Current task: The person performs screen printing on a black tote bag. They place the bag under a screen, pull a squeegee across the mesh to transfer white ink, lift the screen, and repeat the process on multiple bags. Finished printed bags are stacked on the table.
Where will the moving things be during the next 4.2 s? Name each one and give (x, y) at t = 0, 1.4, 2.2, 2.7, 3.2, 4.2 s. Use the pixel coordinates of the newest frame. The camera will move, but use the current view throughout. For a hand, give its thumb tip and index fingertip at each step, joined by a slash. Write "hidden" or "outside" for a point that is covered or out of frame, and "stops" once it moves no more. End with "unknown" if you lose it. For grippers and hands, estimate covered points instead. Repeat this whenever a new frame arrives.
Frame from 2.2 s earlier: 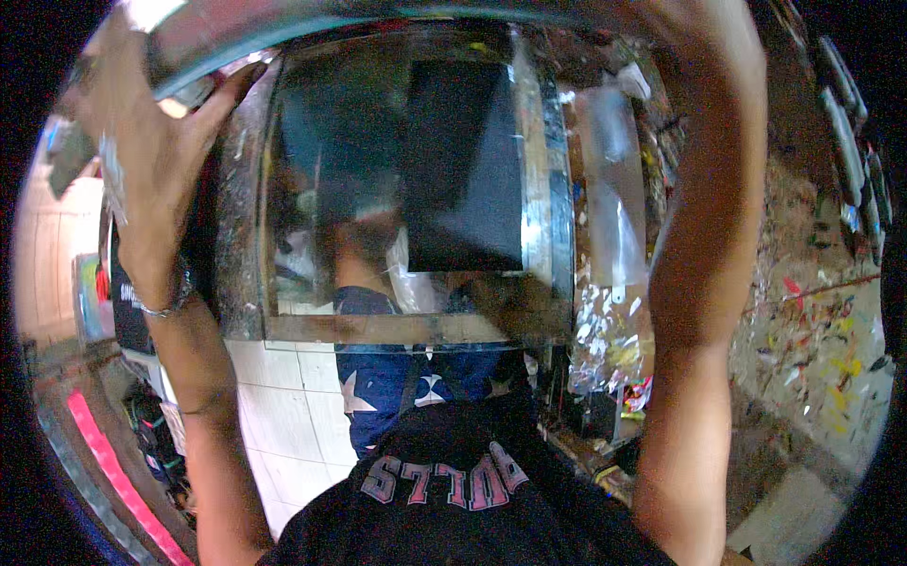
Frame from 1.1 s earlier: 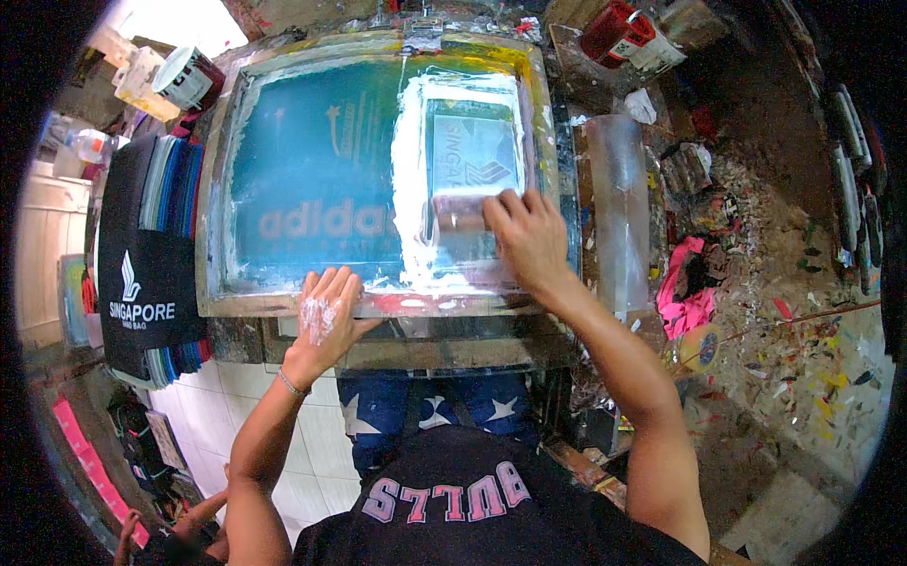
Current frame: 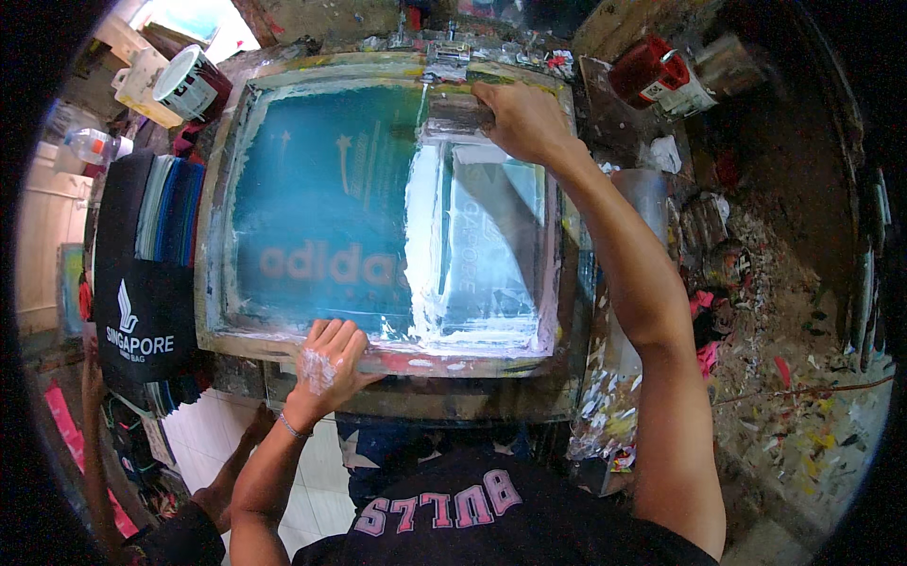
wooden screen printing frame with teal mesh: (383, 215) (388, 217) (367, 220) (395, 32) (375, 14) outside
small squeegee: (462, 110) (471, 272) (484, 311) hidden hidden hidden
black tote bag: (508, 268) (508, 268) (508, 268) (508, 268) (488, 235) (118, 316)
left hand: (376, 373)/(358, 350) (377, 362)/(357, 342) (370, 351)/(327, 308) (410, 153)/(396, 132) (448, 142)/(449, 128) (153, 278)/(128, 256)
right hand: (490, 118)/(477, 101) (507, 276)/(500, 260) (505, 339)/(530, 313) unknown

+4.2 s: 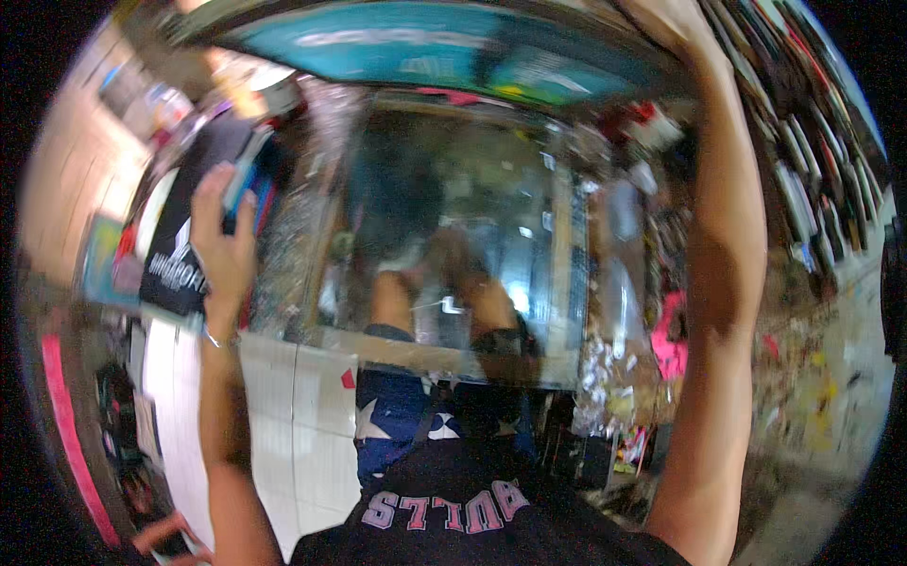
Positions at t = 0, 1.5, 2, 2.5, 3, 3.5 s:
wooden screen printing frame with teal mesh: (432, 50) hidden hidden (433, 34) (428, 32) (425, 32)
black tote bag: (191, 226) (106, 337) (106, 337) (106, 337) (106, 337) hidden
left hand: (240, 202)/(227, 176) outside/(395, 520) (231, 560)/(342, 539) (217, 356)/(230, 348) (146, 315)/(167, 315) (143, 303)/(172, 301)

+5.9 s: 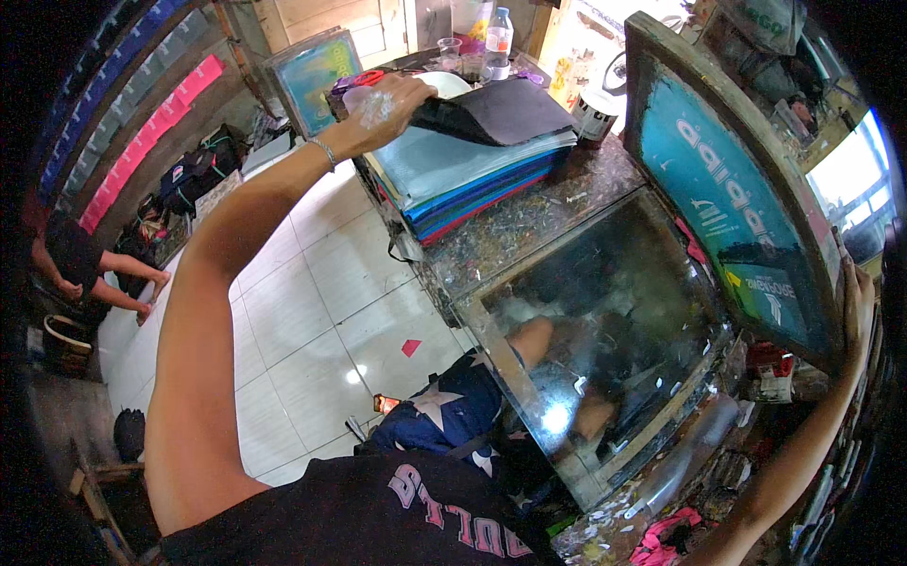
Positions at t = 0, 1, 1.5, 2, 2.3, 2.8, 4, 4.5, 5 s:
black tote bag: (493, 113) (476, 116) (477, 115) (535, 191) (566, 311) stops
light gray tote bags: (446, 160) (446, 160) (446, 160) (446, 160) (446, 160) (446, 160) (446, 160) (498, 99) (484, 113)
left hand: (413, 103)/(432, 89) (392, 131)/(401, 131) (400, 133)/(409, 130) (487, 243)/(471, 203) (531, 355)/(526, 349) (473, 211)/(465, 171) (430, 186)/(424, 156) (418, 140)/(406, 146) (424, 174)/(421, 158)
right hand: (845, 260)/(842, 266) (843, 249)/(842, 249) (846, 244)/(845, 250) (841, 239)/(846, 270) (842, 244)/(845, 272) (846, 254)/(850, 282) (857, 272)/(857, 272) (852, 259)/(849, 278) unknown

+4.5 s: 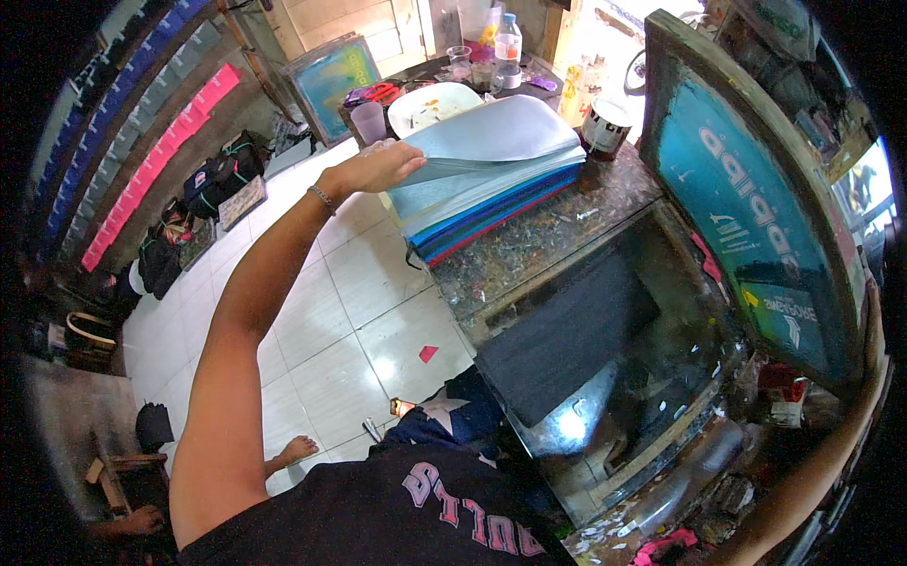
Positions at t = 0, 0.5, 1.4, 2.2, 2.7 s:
wooden screen printing frame with teal mesh: (748, 212) (751, 215) (755, 219) (763, 236) (767, 238)
light gray tote bags: (485, 136) (474, 148) stops
left hand: (423, 165)/(413, 169) (429, 199)/(428, 181) (398, 211)/(426, 185) (401, 216)/(430, 189) (408, 194)/(412, 182)

